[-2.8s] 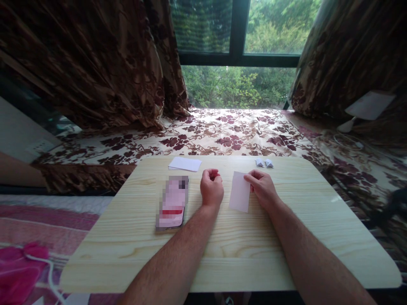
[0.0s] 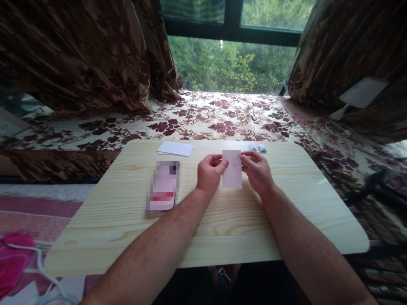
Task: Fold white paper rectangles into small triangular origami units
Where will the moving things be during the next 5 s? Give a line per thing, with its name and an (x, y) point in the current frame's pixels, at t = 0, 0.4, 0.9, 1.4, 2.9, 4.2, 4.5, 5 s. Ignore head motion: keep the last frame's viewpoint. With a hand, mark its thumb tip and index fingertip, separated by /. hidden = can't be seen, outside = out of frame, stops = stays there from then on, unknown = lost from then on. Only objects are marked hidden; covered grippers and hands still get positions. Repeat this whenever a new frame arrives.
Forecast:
left hand: (230, 160)/(224, 157) (230, 160)/(225, 157) (228, 159)/(227, 155) (226, 158)/(228, 155) (237, 166)/(234, 161) stops
right hand: (242, 156)/(242, 157) (241, 157)/(240, 158) (233, 164)/(234, 160) (232, 167)/(233, 162) (238, 159)/(239, 160) stops

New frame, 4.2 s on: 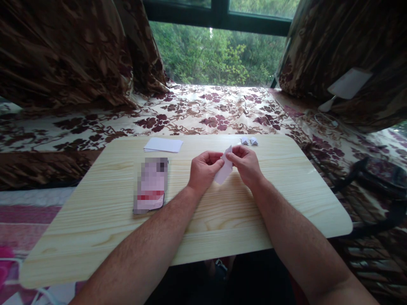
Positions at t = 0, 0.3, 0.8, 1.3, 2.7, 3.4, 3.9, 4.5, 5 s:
left hand: (226, 160)/(224, 156) (226, 161)/(223, 157) (226, 160)/(223, 157) (227, 160)/(224, 155) (225, 159)/(221, 165) stops

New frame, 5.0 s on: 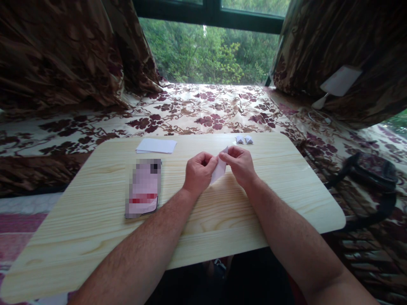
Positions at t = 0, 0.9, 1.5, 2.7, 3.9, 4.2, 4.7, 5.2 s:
white paper rectangle: (219, 168) (219, 167) (221, 167) (218, 167) (215, 165) (214, 165) stops
left hand: (218, 158)/(214, 165) (218, 158)/(214, 165) (220, 160)/(217, 166) (218, 158)/(215, 164) (212, 156)/(211, 162) (211, 155)/(210, 163) (210, 155)/(209, 162) (208, 154)/(206, 161)
right hand: (221, 153)/(224, 157) (226, 150)/(226, 150) (230, 148)/(230, 154) (223, 151)/(224, 157) (215, 158)/(218, 165) (214, 158)/(219, 165) (214, 162)/(217, 165) (215, 162)/(219, 167)

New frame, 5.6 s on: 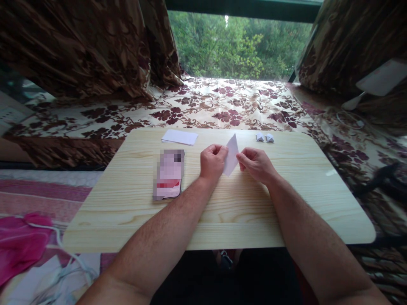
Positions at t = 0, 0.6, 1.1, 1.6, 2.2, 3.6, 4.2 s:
white paper rectangle: (231, 155) (231, 167) (232, 169) (231, 170) (232, 171) (236, 172) (235, 169)
left hand: (229, 147)/(227, 153) (239, 157)/(232, 157) (235, 155)/(232, 155) (230, 150)/(226, 149) (238, 153)/(232, 158) (235, 151)/(232, 155) (232, 149)/(229, 153)

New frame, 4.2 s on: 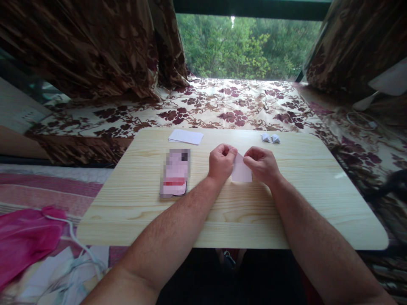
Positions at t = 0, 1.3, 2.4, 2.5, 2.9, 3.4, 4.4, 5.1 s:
white paper rectangle: (240, 169) (239, 158) (245, 155) (244, 155) (237, 157) (235, 157) (246, 159) (245, 160)
left hand: (237, 149)/(234, 153) (227, 143)/(217, 142) (240, 150)/(237, 156) (239, 150)/(236, 155) (237, 147)/(235, 153) (236, 147)/(234, 152) (249, 151)/(242, 154) (249, 156)/(242, 160)
right hand: (246, 159)/(246, 161) (254, 143)/(250, 149) (251, 147)/(254, 149) (251, 147)/(250, 146) (247, 156)/(242, 151) (245, 159)/(239, 154) (249, 150)/(249, 155) (247, 153)/(248, 155)

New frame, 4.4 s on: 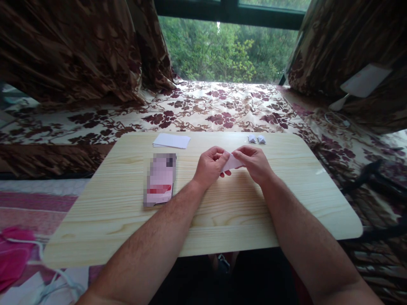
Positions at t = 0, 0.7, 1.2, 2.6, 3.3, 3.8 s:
left hand: (233, 154)/(228, 157) (234, 158)/(228, 162) (235, 159)/(229, 162) (234, 159)/(228, 163) (231, 157)/(227, 161) (237, 162)/(232, 166)

